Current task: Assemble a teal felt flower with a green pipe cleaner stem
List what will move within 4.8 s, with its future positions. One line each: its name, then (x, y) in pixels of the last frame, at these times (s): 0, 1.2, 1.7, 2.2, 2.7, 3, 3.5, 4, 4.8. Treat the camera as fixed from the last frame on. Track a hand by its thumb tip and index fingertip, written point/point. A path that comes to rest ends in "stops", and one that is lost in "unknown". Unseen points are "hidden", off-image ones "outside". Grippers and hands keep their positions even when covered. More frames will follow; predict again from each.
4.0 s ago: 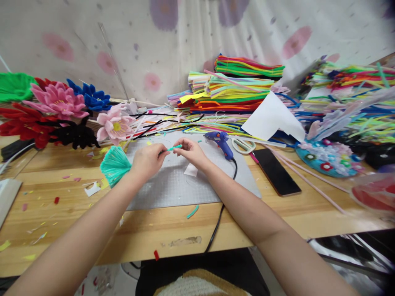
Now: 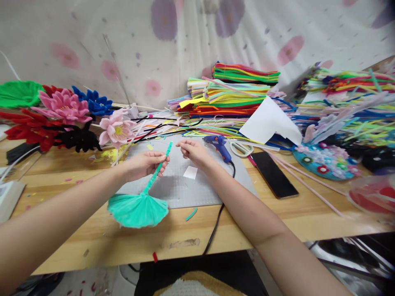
teal pipe cleaner flower with stem: (140, 204) (137, 207) (141, 208) (143, 209) (144, 201) (142, 205) (141, 203) (124, 199) (130, 206)
left hand: (167, 158)/(169, 162) (167, 162)/(164, 159) (168, 161)/(165, 160) (171, 161)/(167, 159) (168, 153)/(163, 152) (163, 157)/(163, 155) (162, 156)/(163, 154) (158, 144)/(159, 154) (166, 150)/(165, 158)
right hand: (178, 144)/(179, 147) (171, 157)/(169, 158) (169, 157)/(166, 160) (170, 157)/(169, 160) (173, 157)/(174, 158) (172, 151)/(173, 153) (171, 154)/(169, 153) (173, 149)/(179, 156) (172, 146)/(175, 141)

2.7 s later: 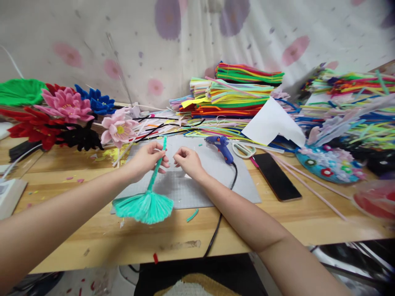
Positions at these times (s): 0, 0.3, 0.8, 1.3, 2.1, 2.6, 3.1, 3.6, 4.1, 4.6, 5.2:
teal pipe cleaner flower with stem: (145, 201) (143, 205) (143, 204) (126, 199) (132, 207) (129, 199) (101, 160) (127, 151) (150, 131) (192, 127) (181, 123)
left hand: (171, 154)/(166, 152) (166, 158)/(165, 155) (164, 157)/(165, 155) (160, 144)/(161, 154) (168, 151)/(167, 158) (176, 158)/(174, 163) (168, 160)/(166, 160) (173, 163)/(172, 168) (179, 165)/(177, 168) (180, 165)/(181, 172) (182, 165)/(183, 167)
right hand: (174, 157)/(176, 159) (174, 151)/(174, 153) (173, 154)/(171, 153) (175, 149)/(181, 157) (175, 146)/(177, 141) (179, 143)/(179, 143) (174, 150)/(174, 146) (177, 150)/(182, 147) (175, 151)/(175, 146) (178, 150)/(175, 142) (174, 152)/(170, 146)

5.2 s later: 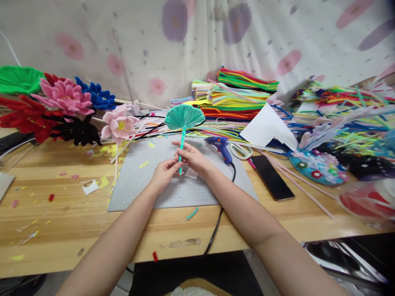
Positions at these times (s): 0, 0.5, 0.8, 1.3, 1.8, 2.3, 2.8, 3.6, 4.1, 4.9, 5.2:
teal pipe cleaner flower with stem: (185, 121) (184, 123) (185, 125) (182, 126) (187, 127) (185, 127) (184, 128) (185, 131) (184, 131) (196, 140) (196, 135)
left hand: (184, 162)/(184, 165) (182, 166)/(181, 169) (184, 168)/(181, 171) (183, 167)/(178, 168) (182, 172)/(178, 169) (184, 167)/(178, 170) (185, 166)/(179, 170) (181, 164)/(177, 173) (175, 160)/(176, 165) (194, 162)/(195, 167) (168, 143)/(167, 146)
right hand: (177, 150)/(172, 144) (176, 151)/(170, 148) (176, 152)/(170, 149) (175, 151)/(171, 147) (177, 150)/(174, 145) (173, 156)/(171, 148) (172, 156)/(173, 147) (175, 149)/(177, 149) (189, 154)/(191, 159) (189, 165)/(188, 161) (186, 147)/(180, 149)

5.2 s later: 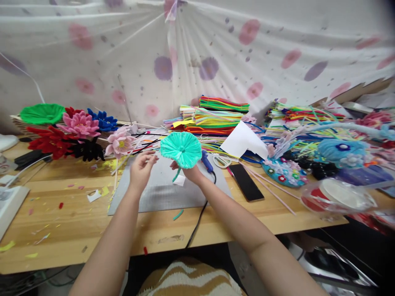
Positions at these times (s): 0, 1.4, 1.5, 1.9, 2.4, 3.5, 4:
teal pipe cleaner flower with stem: (181, 150) (157, 151) (158, 154) (154, 153) (157, 156) (163, 151) (160, 152)
left hand: (157, 157)/(157, 160) (152, 155)/(152, 157) (153, 157)/(151, 158) (157, 162)/(152, 158) (161, 164)/(158, 159) (160, 167)/(147, 153) (155, 161)/(151, 153)
right hand: (172, 160)/(169, 162) (166, 151)/(163, 146) (165, 154)/(163, 150) (164, 159)/(162, 149) (163, 166)/(166, 147) (166, 160)/(170, 149) (167, 153)/(168, 151)

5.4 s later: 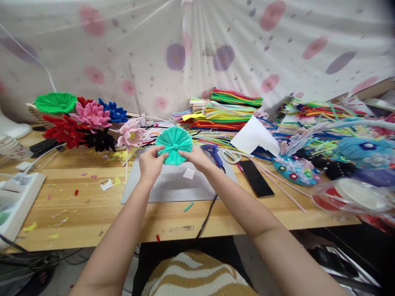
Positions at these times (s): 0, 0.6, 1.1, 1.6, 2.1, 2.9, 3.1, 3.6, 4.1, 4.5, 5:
teal pipe cleaner flower with stem: (175, 146) (177, 143) (174, 144) (171, 147) (171, 148) (174, 152) (176, 151) (174, 162) stops
left hand: (168, 153)/(165, 148) (178, 158)/(168, 148) (173, 155)/(167, 150) (166, 156)/(159, 146) (167, 156)/(149, 144) (169, 160)/(158, 142) (170, 158)/(157, 138) (172, 150)/(166, 147) (171, 147)/(168, 147) stops
right hand: (176, 151)/(178, 147) (176, 148)/(179, 142) (171, 152)/(173, 149) (178, 152)/(179, 151) (177, 148)/(178, 149) (179, 153)/(179, 155) (181, 152)/(180, 154) (188, 140)/(184, 146) (176, 148)/(178, 145) stops

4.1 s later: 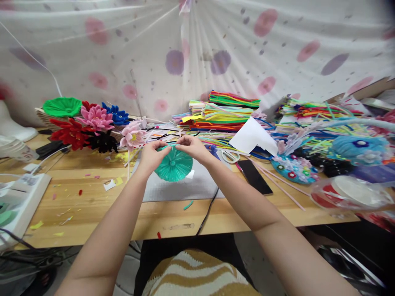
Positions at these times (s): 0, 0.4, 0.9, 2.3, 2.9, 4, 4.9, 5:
teal pipe cleaner flower with stem: (173, 164) (174, 164) (176, 163) (176, 164) (179, 164) (180, 162) (182, 159) (183, 156)
left hand: (171, 147)/(169, 147) (171, 148)/(171, 148) (173, 148)/(171, 148) (176, 147)/(172, 148) (178, 146)/(176, 145) (180, 145)/(175, 141) (179, 150)/(175, 144) (182, 149)/(179, 146)
right hand: (176, 148)/(177, 145) (176, 147)/(176, 146) (176, 147)/(177, 147) (181, 148)/(181, 147) (180, 149)/(179, 148) (182, 148)/(181, 144) (185, 147)/(184, 144) (186, 145)/(186, 142)

